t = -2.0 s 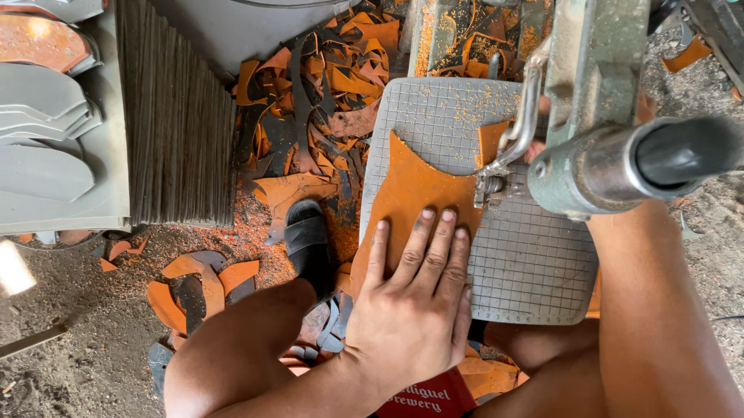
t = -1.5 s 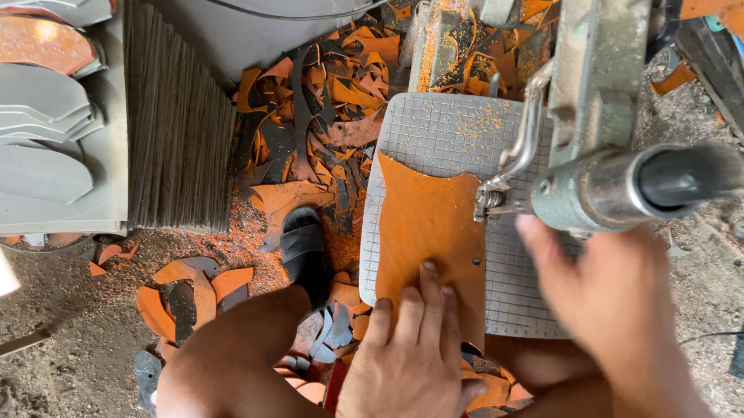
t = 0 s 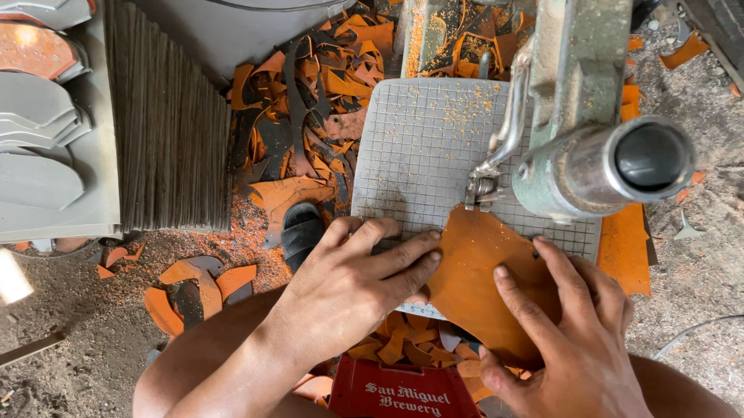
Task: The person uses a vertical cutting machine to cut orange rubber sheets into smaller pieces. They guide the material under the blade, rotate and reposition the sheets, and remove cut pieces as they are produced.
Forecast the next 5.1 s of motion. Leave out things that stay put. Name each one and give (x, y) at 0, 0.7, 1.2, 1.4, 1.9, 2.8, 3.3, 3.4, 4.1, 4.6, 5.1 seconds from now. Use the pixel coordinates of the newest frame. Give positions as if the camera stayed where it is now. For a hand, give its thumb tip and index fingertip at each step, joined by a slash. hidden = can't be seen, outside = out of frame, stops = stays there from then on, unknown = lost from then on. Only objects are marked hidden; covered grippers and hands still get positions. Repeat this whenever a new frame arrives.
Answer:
orange rubber sheet: (494, 282) (490, 276) (484, 264) (486, 261) (491, 254) (499, 240) (502, 234) (503, 233) (500, 202) (489, 181) (475, 160)
left hand: (414, 300)/(431, 256) (404, 284)/(430, 248) (414, 280)/(430, 245) (422, 281)/(434, 243) (432, 280)/(439, 241) (436, 268)/(442, 219) (438, 259)/(444, 210) (440, 258)/(446, 208) (446, 240)/(443, 195) (452, 240)/(443, 191) (400, 222)/(430, 186)
right hand: (487, 357)/(501, 279) (481, 346)/(499, 273) (470, 326)/(504, 260) (472, 323)/(504, 258) (486, 313)/(512, 250) (492, 293)/(514, 227) (498, 288)/(515, 217) (500, 287)/(517, 215) (511, 265)/(527, 184) (524, 238)/(538, 149) (530, 213)/(542, 136)

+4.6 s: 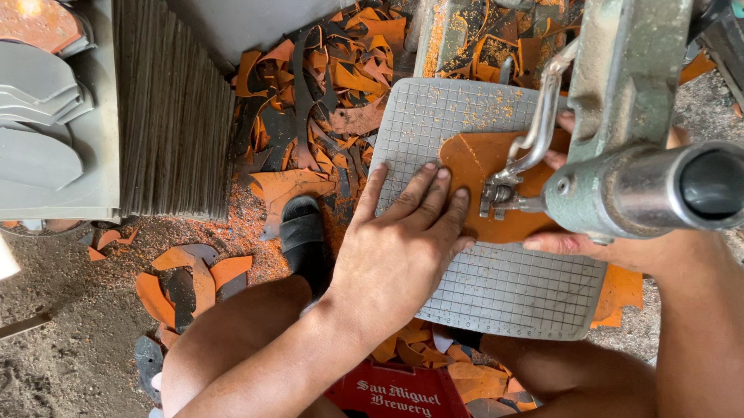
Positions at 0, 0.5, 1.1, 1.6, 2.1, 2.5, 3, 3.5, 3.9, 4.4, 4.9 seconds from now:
orange rubber sheet: (506, 186) (492, 164) (487, 147) (480, 137) (475, 127) (459, 107) (428, 133) (430, 137) (429, 134) stops
left hand: (467, 244)/(460, 194) (415, 223)/(447, 188) (426, 219)/(434, 190) (437, 225)/(432, 198) (447, 225)/(431, 201) (455, 232)/(439, 206) (437, 250)/(439, 239) (451, 256)/(444, 232) (457, 254)/(446, 231) (464, 253)/(449, 236) (463, 256)/(449, 244)
right hand: (535, 244)/(556, 156) (543, 220)/(559, 143) (546, 179)/(560, 116) (536, 168)/(549, 117) (539, 153)/(552, 115) (548, 138)/(566, 112) (495, 280)/(506, 248) (509, 271)/(505, 243) (507, 263)/(508, 240) (524, 260)/(515, 241) (526, 266)/(515, 242)

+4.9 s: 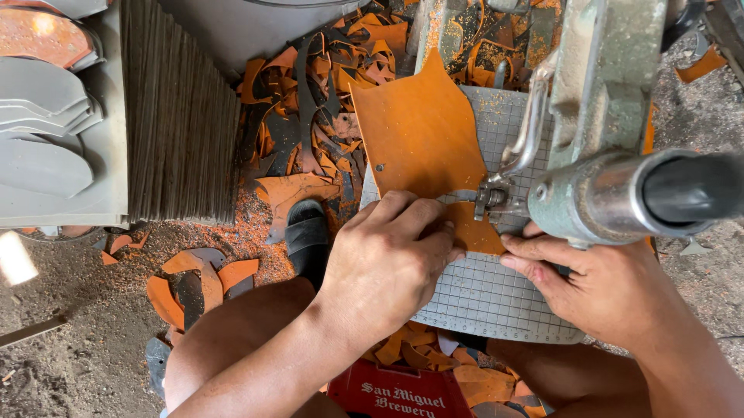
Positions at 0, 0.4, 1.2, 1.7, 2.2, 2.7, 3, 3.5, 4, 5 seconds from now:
orange rubber sheet: (421, 134) (418, 130) (413, 119) (417, 109) (411, 88) (423, 68) (470, 74) (530, 231) (533, 236) (521, 200)
small orange rubber offcut: (471, 230) (470, 226) (464, 202) (464, 189) (466, 168) (467, 200) (449, 221) hidden hidden hidden
left hand: (457, 258)/(443, 246) (458, 250)/(447, 237) (459, 233)/(449, 220) (459, 221)/(448, 210) (454, 200)/(448, 185) (445, 220)/(452, 197) (413, 232)/(439, 204) (473, 327)/(455, 303) (454, 313)/(461, 252) (463, 305)/(459, 228)
right hand: (524, 267)/(512, 243) (515, 262)/(516, 242) (514, 235)/(524, 220) (510, 223)/(527, 214) (511, 209)/(531, 199) (503, 144)/(504, 98) (532, 182)/(531, 131) (556, 264)/(547, 229) (526, 281)/(559, 207) (514, 255)/(544, 187)

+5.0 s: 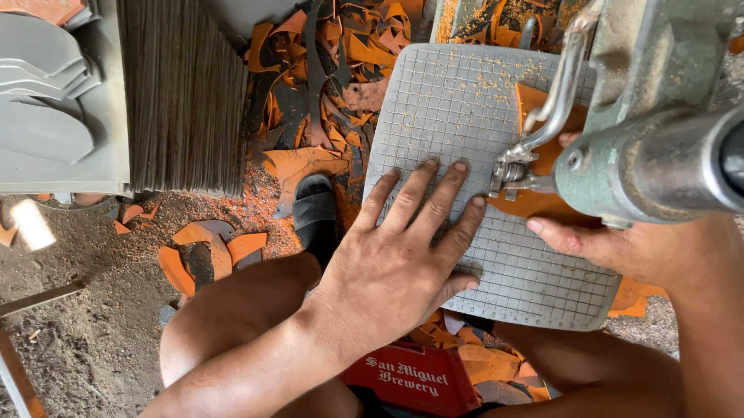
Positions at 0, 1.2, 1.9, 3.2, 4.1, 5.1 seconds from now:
orange rubber sheet: (546, 174) (563, 209) (571, 225) (548, 235) (508, 262) (500, 253)
left hand: (478, 286)/(477, 204) (486, 264)/(481, 182) (486, 257)/(490, 178) (490, 255)/(491, 165) (505, 354)/(482, 263) (500, 329)/(479, 246)
right hand: (536, 235)/(574, 160) (518, 223)/(593, 168) (526, 249)/(610, 168) (497, 248)/(608, 209) (556, 329)/(549, 273) (559, 305)/(548, 261)

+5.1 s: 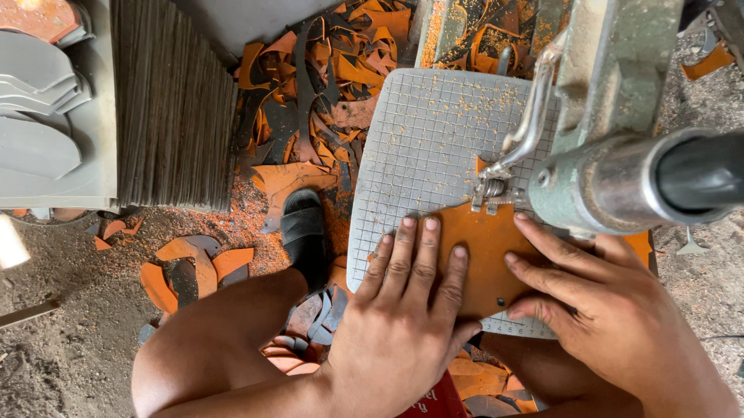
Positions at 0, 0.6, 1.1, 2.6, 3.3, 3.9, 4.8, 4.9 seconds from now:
orange rubber sheet: (477, 258) (480, 250) (471, 245) (462, 209) (461, 189) (466, 168) (480, 141) (483, 138)
left hand: (476, 329)/(456, 249) (474, 319)/(458, 237) (465, 319)/(443, 264) (443, 271)/(442, 221) (433, 248)/(444, 204) (435, 233)/(444, 189) (436, 197)/(441, 144) (437, 193)/(442, 138)
right hand: (532, 308)/(521, 266) (534, 300)/(520, 258) (538, 299)/(516, 255) (512, 267)/(513, 232) (498, 258)/(509, 220) (495, 247)/(509, 209) (500, 235)/(513, 205) (499, 234)/(514, 205)

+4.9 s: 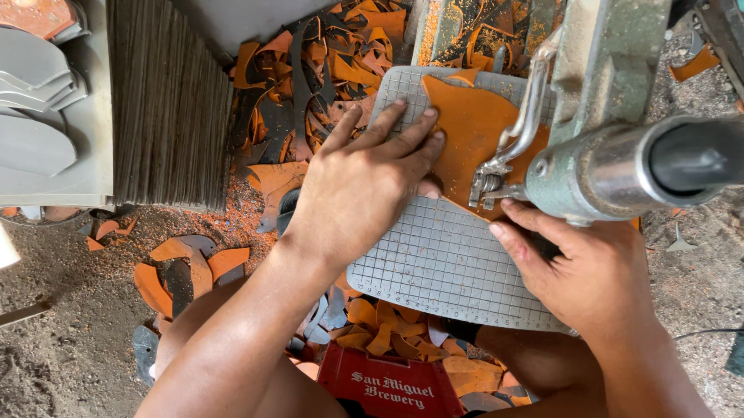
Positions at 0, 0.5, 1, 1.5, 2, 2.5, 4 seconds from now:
orange rubber sheet: (479, 139) (488, 135) (494, 134) (505, 134) (493, 133) (506, 150) (503, 136)
left hand: (434, 193)/(439, 139) (439, 172)/(438, 115) (447, 156)/(453, 101) (467, 146)/(456, 97) (467, 229)/(440, 213) (484, 264)/(462, 249) (444, 256)/(461, 242)
right hand: (496, 233)/(510, 205) (539, 245)/(513, 212) (536, 243)/(510, 211) (530, 246)/(514, 210) (533, 232)/(543, 208) (519, 256)/(559, 213) (511, 263)/(521, 227)

